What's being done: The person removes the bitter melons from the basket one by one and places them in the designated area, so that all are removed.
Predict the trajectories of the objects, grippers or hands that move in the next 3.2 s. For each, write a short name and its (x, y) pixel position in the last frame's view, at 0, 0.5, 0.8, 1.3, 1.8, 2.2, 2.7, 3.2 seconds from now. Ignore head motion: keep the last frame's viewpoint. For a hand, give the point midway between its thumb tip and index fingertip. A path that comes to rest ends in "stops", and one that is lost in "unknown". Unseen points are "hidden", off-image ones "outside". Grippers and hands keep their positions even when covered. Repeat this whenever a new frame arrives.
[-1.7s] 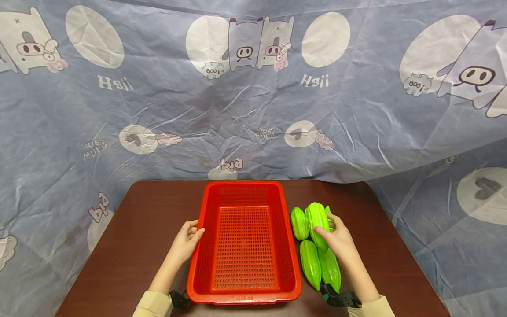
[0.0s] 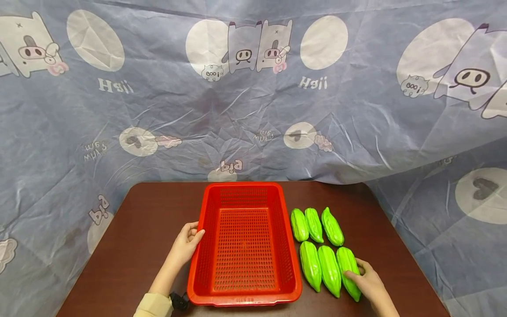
right hand: (355, 265) (353, 265) (353, 264) (354, 262) (358, 258) (353, 245) (338, 233) (322, 227)

